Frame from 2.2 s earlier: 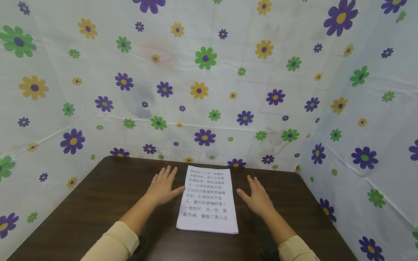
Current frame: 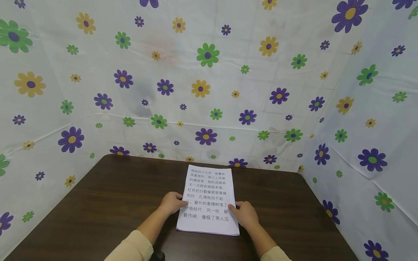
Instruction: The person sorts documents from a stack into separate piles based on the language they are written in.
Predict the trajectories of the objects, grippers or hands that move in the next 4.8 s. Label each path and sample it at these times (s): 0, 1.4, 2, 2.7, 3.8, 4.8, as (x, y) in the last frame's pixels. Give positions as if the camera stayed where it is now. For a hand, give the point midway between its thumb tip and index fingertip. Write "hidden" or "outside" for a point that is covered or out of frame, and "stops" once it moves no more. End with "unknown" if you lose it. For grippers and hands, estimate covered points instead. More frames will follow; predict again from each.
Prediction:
sheet with large Chinese text: (209, 197) (209, 196) (210, 186) (203, 180) (177, 178) (159, 180)
left hand: (183, 204) (183, 196) (183, 192) (175, 188) (145, 184) (124, 187)
right hand: (233, 208) (236, 207) (235, 202) (229, 197) (203, 193) (182, 196)

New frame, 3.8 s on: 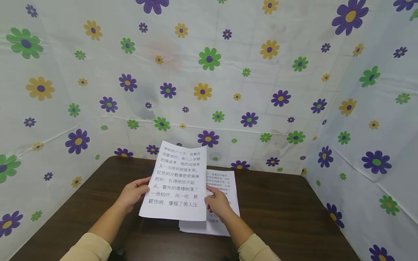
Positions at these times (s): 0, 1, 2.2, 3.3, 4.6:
sheet with large Chinese text: (179, 179) (161, 181) (152, 191) stops
left hand: (148, 185) (127, 187) (119, 194) (116, 193) (165, 185)
right hand: (205, 194) (184, 197) (173, 204) (173, 200) (201, 187)

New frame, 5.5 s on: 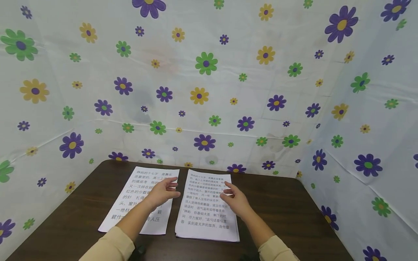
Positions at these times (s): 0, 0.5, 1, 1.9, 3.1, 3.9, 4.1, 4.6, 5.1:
sheet with dense Chinese text: (208, 202) (208, 202) (208, 202) (208, 202) (209, 201) (211, 195) (214, 189) (210, 185) (202, 185)
left hand: (177, 188) (181, 190) (182, 194) (179, 203) (181, 207) (184, 194) (185, 192) (181, 191) (172, 189)
right hand: (222, 191) (233, 194) (239, 199) (237, 207) (235, 209) (236, 207) (235, 205) (234, 200) (228, 198)

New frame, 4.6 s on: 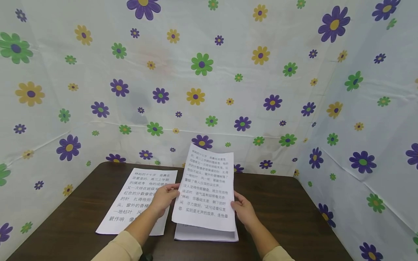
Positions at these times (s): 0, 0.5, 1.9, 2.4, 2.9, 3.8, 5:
sheet with dense Chinese text: (208, 185) (200, 185) (169, 182) (159, 184) (150, 188) (142, 197) (142, 202)
left hand: (178, 191) (170, 190) (137, 190) (125, 191) (116, 193) (109, 199) (109, 203)
right hand: (232, 199) (226, 197) (196, 191) (185, 192) (176, 195) (168, 204) (164, 209)

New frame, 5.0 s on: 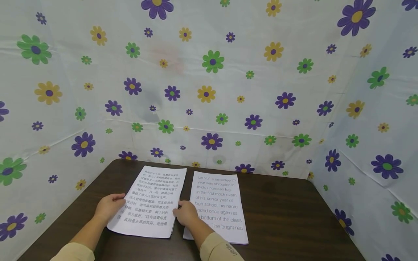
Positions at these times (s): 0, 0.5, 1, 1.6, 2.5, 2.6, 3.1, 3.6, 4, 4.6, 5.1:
left hand: (121, 199) (119, 197) (138, 188) (164, 189) (184, 190) (185, 190) (188, 193) (187, 199) stops
right hand: (173, 208) (174, 206) (183, 198) (202, 196) (222, 194) (225, 194) (236, 196) (242, 202) (243, 206) (241, 211) (240, 212)

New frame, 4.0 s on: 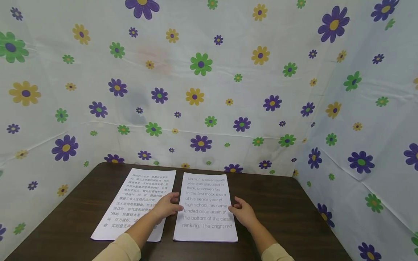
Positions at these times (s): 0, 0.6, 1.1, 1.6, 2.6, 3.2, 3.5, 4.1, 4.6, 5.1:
sheet with English text: (205, 204) (205, 205) (204, 204) (204, 203) (203, 192) (204, 188) (207, 188) (217, 186) (230, 186) (241, 188)
left hand: (179, 203) (179, 203) (178, 203) (178, 203) (175, 198) (176, 193) (180, 191) (189, 189) (202, 187) (213, 189)
right hand: (233, 205) (231, 210) (230, 211) (231, 208) (228, 200) (231, 196) (235, 194) (245, 194) (259, 196) (270, 199)

